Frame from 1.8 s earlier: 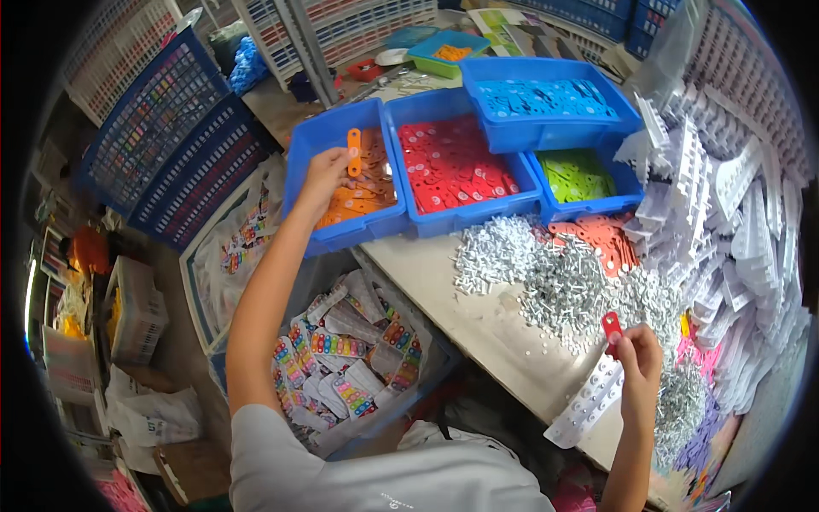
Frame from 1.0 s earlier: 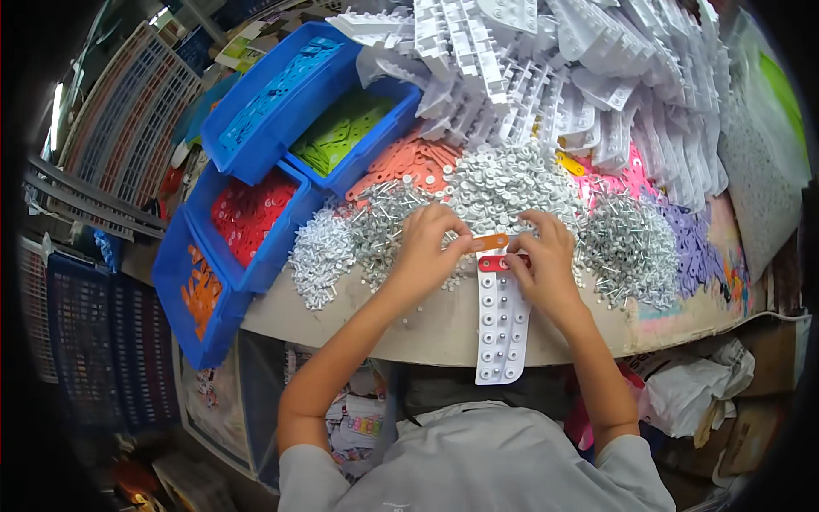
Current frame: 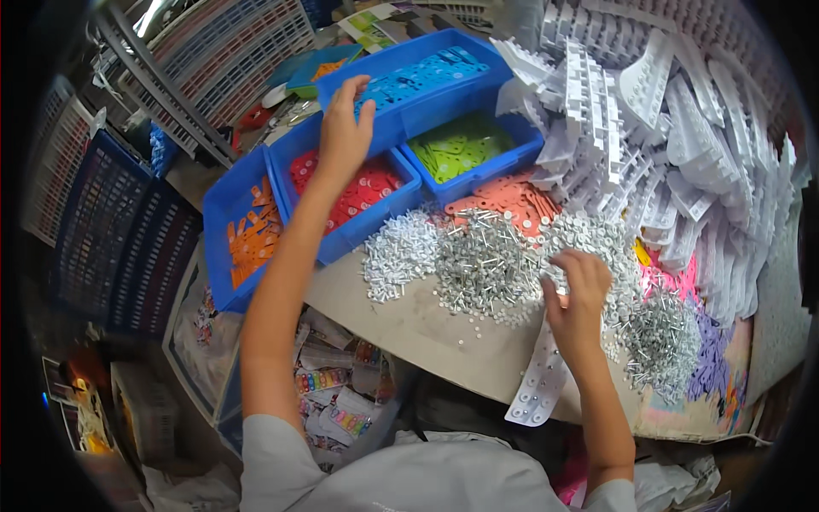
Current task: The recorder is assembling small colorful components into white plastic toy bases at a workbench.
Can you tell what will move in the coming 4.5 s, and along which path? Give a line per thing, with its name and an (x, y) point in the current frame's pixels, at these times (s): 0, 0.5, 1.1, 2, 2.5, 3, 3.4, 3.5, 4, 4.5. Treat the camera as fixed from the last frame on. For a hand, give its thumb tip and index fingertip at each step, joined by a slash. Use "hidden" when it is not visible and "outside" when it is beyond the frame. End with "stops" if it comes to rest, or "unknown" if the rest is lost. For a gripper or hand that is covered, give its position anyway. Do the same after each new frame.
blue xylophone bar: hidden hidden (382, 100) (532, 329) (524, 333) (567, 339) (561, 335) stops
green xylophone bar: hidden hidden (450, 123) (600, 344) (551, 352) stops
left hand: (375, 107)/(369, 87) (394, 117)/(390, 117) (385, 90)/(382, 84) (520, 330)/(536, 319) (512, 333)/(508, 329) (559, 336)/(555, 328) (550, 290)/(548, 275) (523, 214)/(517, 207) (499, 202)/(496, 198) (509, 192)/(507, 199)
right hand: (547, 280)/(556, 261) (449, 176)/(466, 160) (451, 141)/(460, 141) (606, 355)/(608, 351) (557, 358)/(564, 353) (558, 352)/(591, 329) (558, 354)/(585, 333) (557, 355)/(581, 336) (641, 281)/(642, 274) (640, 254)/(638, 252)

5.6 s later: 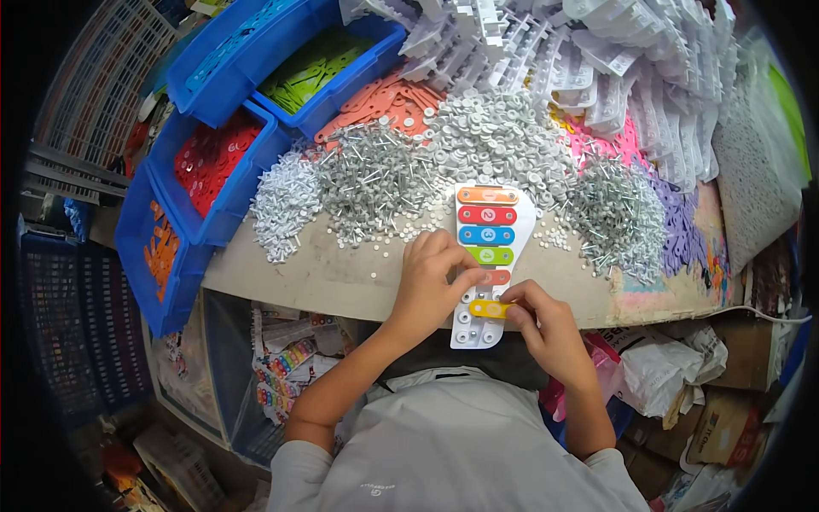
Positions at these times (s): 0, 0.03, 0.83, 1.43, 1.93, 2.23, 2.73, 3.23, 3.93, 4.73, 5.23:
yellow xylophone bar: (490, 308) (487, 309) (486, 294) stops
pink xylophone bar: hidden hidden hidden hidden hidden hidden (628, 143) (573, 277) (477, 377) (486, 316) (483, 303)
left hand: (478, 276)/(469, 272) (479, 275)/(469, 269) (471, 294)/(455, 261) (468, 295)/(457, 271) (477, 358)/(471, 305) (476, 354)/(472, 301) (477, 352)/(469, 302) (446, 306)/(448, 297) (471, 358)/(461, 351) (472, 314)/(454, 275) (469, 349)/(454, 299)
right hand: (514, 308)/(510, 301) (511, 308)/(509, 301) (500, 294)/(510, 292) (500, 300)/(511, 300) (638, 143)/(639, 136) (626, 155)/(627, 146) (624, 158)/(629, 149) (596, 267)/(593, 269) (481, 371)/(472, 349) (503, 314)/(519, 309) (672, 275)/(674, 271)

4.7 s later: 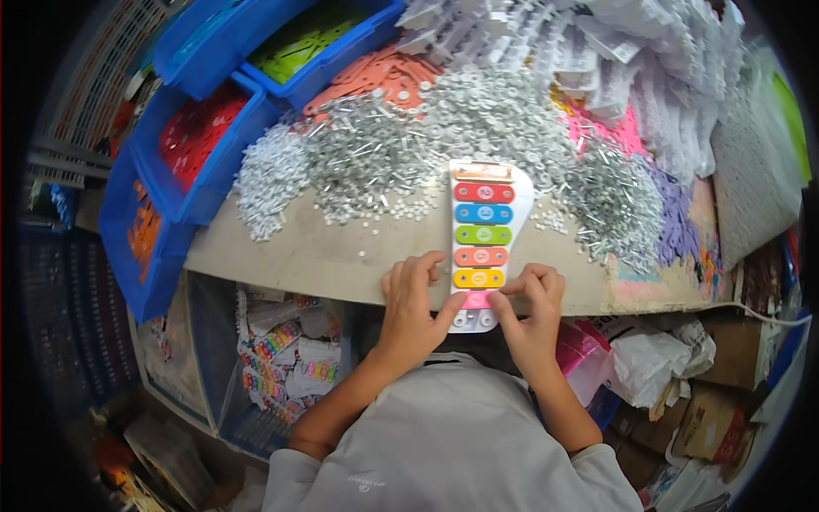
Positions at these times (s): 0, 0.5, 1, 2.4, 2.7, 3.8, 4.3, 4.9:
white plastic xylophone base: (484, 246) (484, 246) (484, 246) (478, 230) stops
purple xylophone bar: hidden hidden (672, 258) (469, 306) stops
left hand: (460, 297)/(442, 257) (456, 334)/(441, 282) (450, 319)/(436, 275) (457, 300)/(443, 260) (464, 299)/(451, 259) (324, 245)/(320, 235) (413, 189)/(416, 185) (463, 145)/(466, 151)
right hand: (492, 298)/(509, 293) (663, 263)/(665, 259) (664, 257)/(666, 257) (488, 301)/(495, 304) (496, 294)/(512, 295) (626, 257)/(627, 257) (611, 228)/(609, 222) (516, 154)/(513, 159)

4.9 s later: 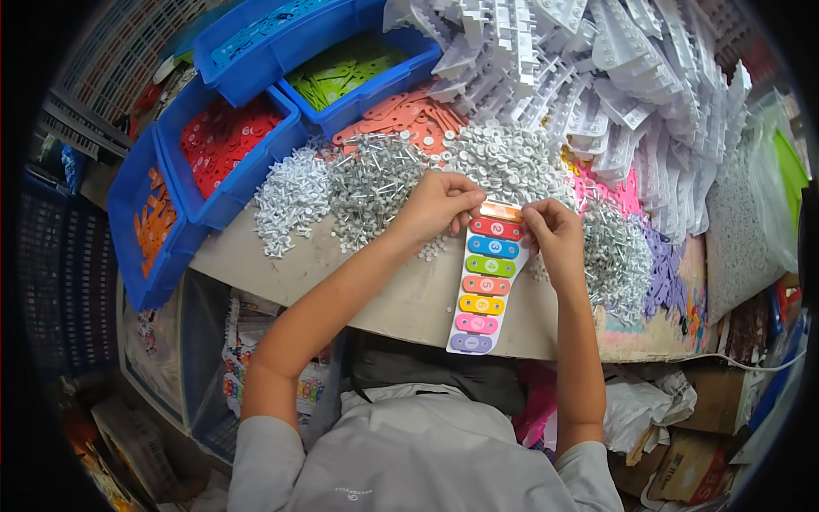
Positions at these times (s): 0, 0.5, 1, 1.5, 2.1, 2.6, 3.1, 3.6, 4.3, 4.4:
left hand: (482, 195)/(483, 200) (485, 202)/(467, 209) (489, 207)/(474, 215) (475, 204)/(460, 205) (333, 192)/(327, 188) (327, 211)/(329, 208) (411, 226)/(419, 228) (477, 217)/(478, 219) (497, 220)/(476, 218) (490, 222)/(470, 218)
right hand: (528, 208)/(524, 213) (521, 208)/(527, 212) (519, 210)/(532, 215) (558, 224)/(564, 228) (613, 314)/(618, 314) (613, 312)/(616, 312) (589, 286)/(590, 289) (527, 230)/(520, 231) (516, 229)/(534, 219) (513, 230)/(533, 219)

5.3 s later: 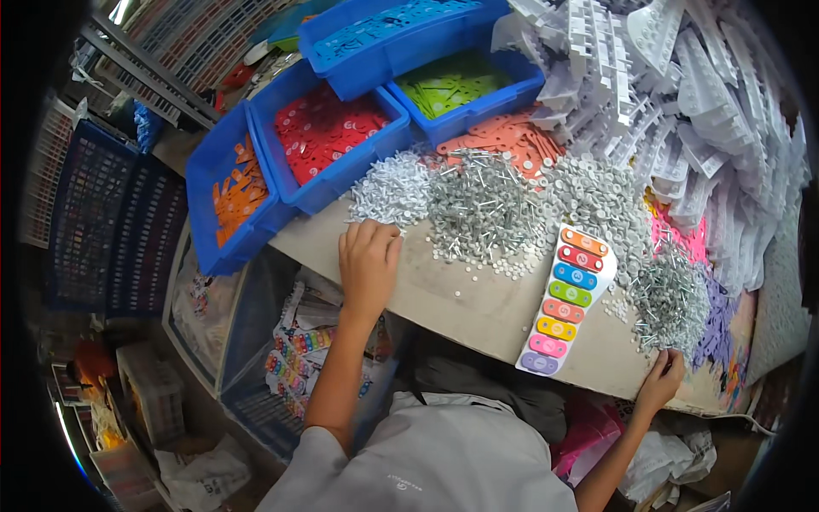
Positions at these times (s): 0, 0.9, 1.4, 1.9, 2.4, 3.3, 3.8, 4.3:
left hand: (396, 239)/(394, 233) (557, 262)/(557, 264) (567, 265)/(549, 265) (573, 272)/(554, 273) (436, 235)/(434, 231) (504, 303)/(505, 299) (555, 285)/(554, 286) (565, 286)/(559, 269)
right hand: (666, 353)/(668, 354) (599, 287)/(603, 281) (594, 279)/(604, 292) (594, 275)/(612, 253) (618, 328)/(621, 325) (655, 353)/(655, 354) (594, 297)/(588, 299) (585, 294)/(583, 301)

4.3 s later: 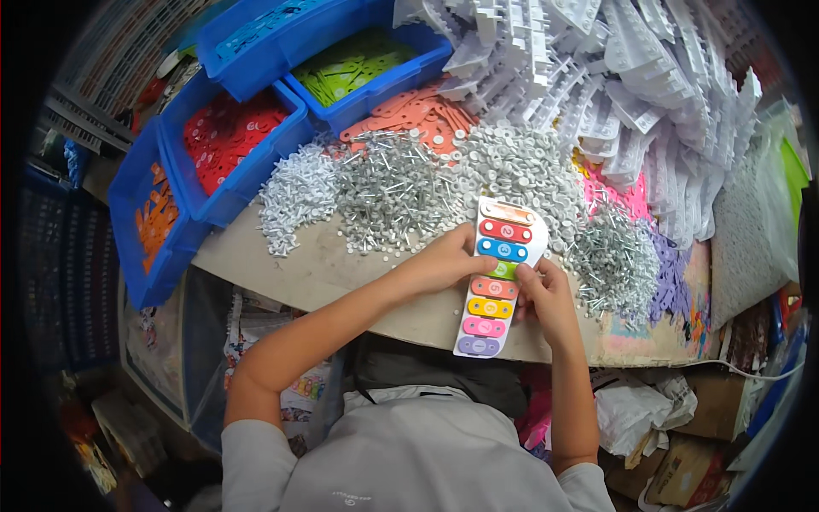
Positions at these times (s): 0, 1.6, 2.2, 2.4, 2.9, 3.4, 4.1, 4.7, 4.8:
left hand: (495, 262)/(487, 244) (364, 268)/(361, 262) (478, 284)/(483, 283) (482, 283)/(485, 282) (485, 287)/(465, 258) (495, 291)/(485, 258) (317, 266)/(316, 266) (291, 244)/(291, 236) (299, 242)/(296, 234)
right hand: (519, 267)/(518, 274) (629, 311)/(631, 315) (535, 289)/(533, 292) (527, 288)/(526, 291) (520, 287)/(522, 295) (499, 287)/(501, 306) (627, 321)/(628, 320) (571, 316)/(574, 310) (548, 314)/(551, 309)

